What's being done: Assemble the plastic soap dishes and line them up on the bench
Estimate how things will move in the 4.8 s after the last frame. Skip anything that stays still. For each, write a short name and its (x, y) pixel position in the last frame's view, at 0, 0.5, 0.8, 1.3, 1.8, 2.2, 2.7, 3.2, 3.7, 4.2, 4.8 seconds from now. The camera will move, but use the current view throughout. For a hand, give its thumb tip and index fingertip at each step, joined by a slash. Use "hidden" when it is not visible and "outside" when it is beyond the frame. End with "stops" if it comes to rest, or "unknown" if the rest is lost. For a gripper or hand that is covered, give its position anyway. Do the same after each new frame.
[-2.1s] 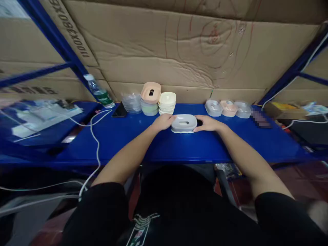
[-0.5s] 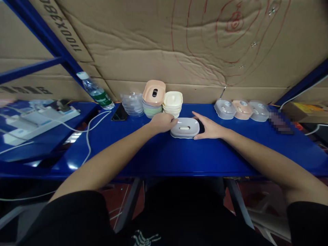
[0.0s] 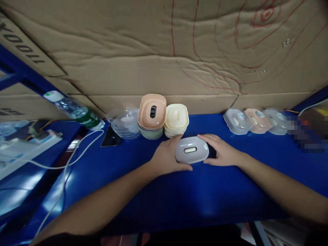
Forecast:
gray slotted soap dish tray: (192, 150) (193, 147) (194, 149) (195, 158) (195, 159) (198, 161) (196, 159) (195, 162) stops
cream soap dish base: (191, 150) (191, 151) (191, 150) (193, 153) (194, 155) (196, 157) (195, 157) (194, 159) stops
clear plastic lid: (124, 118) (124, 118) (124, 118) (124, 118) (124, 118) (124, 118) (124, 118) (124, 118) (128, 120) (123, 114) (185, 134)
left hand: (192, 170)/(184, 135) (189, 172)/(187, 138) (191, 169)/(187, 137) (190, 169)/(187, 135) (192, 168)/(187, 135) (191, 169)/(189, 137) (190, 167)/(187, 137) (174, 148)/(172, 134) (114, 116)/(113, 116) (116, 117)/(107, 118) (148, 159)/(160, 156)
right hand: (204, 163)/(197, 135) (203, 167)/(196, 133) (202, 165)/(197, 133) (201, 168)/(196, 134) (202, 169)/(198, 136) (203, 171)/(198, 138) (201, 167)/(197, 137) (202, 169)/(197, 137) (202, 169)/(196, 137) (202, 170)/(196, 137) (205, 163)/(217, 121)

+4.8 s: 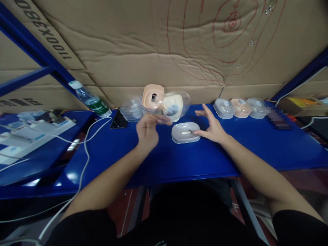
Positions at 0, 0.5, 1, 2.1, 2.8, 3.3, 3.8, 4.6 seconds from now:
gray slotted soap dish tray: (186, 133) (186, 133) (186, 133) (186, 133) (196, 127) (211, 125) (239, 129) (262, 125)
cream soap dish base: (186, 133) (186, 133) (186, 133) (186, 133) (195, 127) (210, 125) hidden hidden
clear plastic lid: (176, 105) (186, 122) (186, 128) (186, 130) (195, 124) (211, 122) (240, 126) (262, 122)
left hand: (151, 116)/(159, 123) (173, 122)/(172, 111) (178, 127)/(178, 119) (177, 127)/(179, 131) (179, 130)/(178, 126) (180, 133)/(179, 129) stops
right hand: (193, 134)/(202, 102) (196, 133)/(195, 109) (195, 141)/(192, 123) (195, 143)/(192, 118) (202, 133)/(197, 117) (210, 126)/(214, 114) (236, 128)/(234, 120) (264, 111)/(269, 106)

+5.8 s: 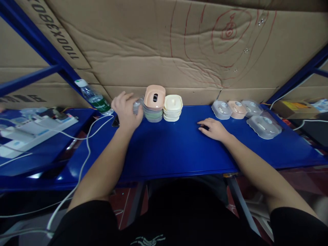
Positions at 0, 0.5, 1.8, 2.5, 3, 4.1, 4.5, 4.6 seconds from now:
cream soap dish base: (173, 103) (172, 103) (184, 130) (182, 137) stops
pink slotted soap dish tray: (155, 97) (155, 97) (155, 97) (155, 97) (155, 95) (185, 130) (183, 132) (182, 134)
left hand: (143, 107)/(140, 101) (152, 112)/(150, 105) (181, 146)/(182, 120) (168, 120)/(166, 114) (155, 111)/(156, 111) (171, 132)/(175, 122) (172, 133)/(176, 128) (172, 134)/(176, 129)
right hand: (199, 128)/(197, 124) (176, 116)/(174, 107) (190, 124)/(196, 127) (189, 132)/(198, 136) (189, 133)/(197, 136) (192, 122)/(192, 123) (189, 126)/(192, 129) (188, 127)/(193, 131)

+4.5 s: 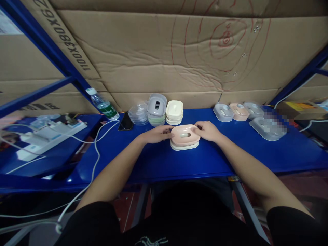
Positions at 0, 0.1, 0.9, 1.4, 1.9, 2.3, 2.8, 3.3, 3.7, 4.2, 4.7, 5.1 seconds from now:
cream soap dish base: (184, 146) (184, 146) (184, 146) (184, 146) (184, 146) (184, 146) (184, 146) (184, 146) (184, 146) (183, 139) stops
clear plastic lid: (138, 111) (138, 111) (138, 111) (140, 111) (137, 109) (133, 100) (176, 115) (181, 127) (182, 131) stops
left hand: (175, 136)/(178, 130) (175, 137)/(178, 132) (169, 128)/(169, 129) (141, 111)/(140, 112) (137, 108)/(137, 109) (134, 108)/(135, 110) (161, 115)/(161, 118) (165, 114)/(169, 116) (176, 128)/(175, 122) (179, 144)/(176, 125) (178, 148)/(178, 126) (179, 144)/(177, 123)
right hand: (192, 129)/(195, 131) (191, 130)/(195, 133) (189, 132)/(197, 137) (189, 133)/(197, 136) (189, 133)/(196, 136) (188, 134)/(193, 134) (190, 131)/(192, 111) (188, 140)/(185, 117) (192, 139)/(187, 122) (193, 144)/(188, 127) (193, 147)/(188, 131) (192, 143)/(187, 127)

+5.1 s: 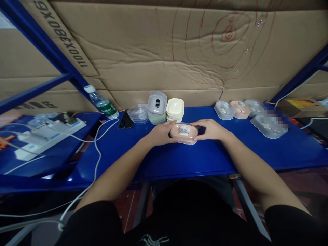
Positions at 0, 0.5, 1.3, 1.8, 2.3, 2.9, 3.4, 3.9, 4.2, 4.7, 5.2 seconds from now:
pink slotted soap dish tray: (184, 133) (185, 131) (185, 131) (187, 132) (187, 131) (198, 128) (223, 128) (246, 127) (241, 127) (248, 127) (248, 127)
clear plastic lid: (184, 131) (185, 129) (185, 128) (187, 129) (187, 129) (198, 125) (224, 126) (247, 124) (241, 124) (249, 124) (249, 124)
left hand: (180, 142)/(177, 121) (180, 140)/(178, 121) (180, 140)/(180, 122) (180, 140)/(181, 122) (180, 139)/(181, 122) (179, 137)/(179, 124) (179, 138)/(179, 127) (179, 138)/(179, 128) (179, 138)/(180, 128) (168, 120)/(168, 118) (169, 118)/(171, 113)
right hand: (193, 141)/(188, 125) (192, 141)/(189, 121) (195, 140)/(189, 122) (193, 141)/(190, 123) (193, 141)/(189, 121) (196, 129)/(196, 125) (220, 125)/(221, 120) (243, 121)/(248, 118) (229, 114)/(232, 107) (193, 136)/(188, 127) (190, 135)/(186, 127)

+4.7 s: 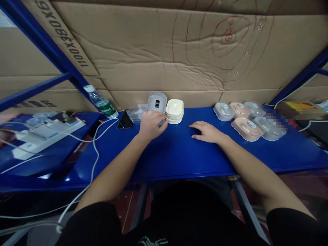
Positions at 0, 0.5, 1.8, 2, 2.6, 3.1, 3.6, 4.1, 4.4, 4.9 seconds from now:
cream soap dish base: (175, 107) (175, 107) (191, 127) (190, 136) stops
gray slotted soap dish tray: (157, 103) (157, 103) (157, 103) (157, 103) (157, 103) (157, 103) (156, 97) (186, 120) (187, 125) (188, 128)
left hand: (168, 121)/(167, 118) (169, 119)/(170, 114) (177, 134)/(178, 120) (178, 137)/(182, 129) (171, 124)/(171, 121) (158, 116)/(156, 113) (157, 113)/(151, 111) (168, 118)/(168, 125) (173, 119)/(174, 117) (181, 139)/(181, 124)
right hand: (192, 137)/(187, 128) (189, 136)/(185, 128) (200, 119)/(203, 126) (196, 128)/(202, 134) (194, 129)/(201, 136) (196, 127)/(201, 133) (196, 128)/(197, 129) (198, 122)/(195, 117) (196, 123)/(205, 129) (196, 122)/(205, 131)

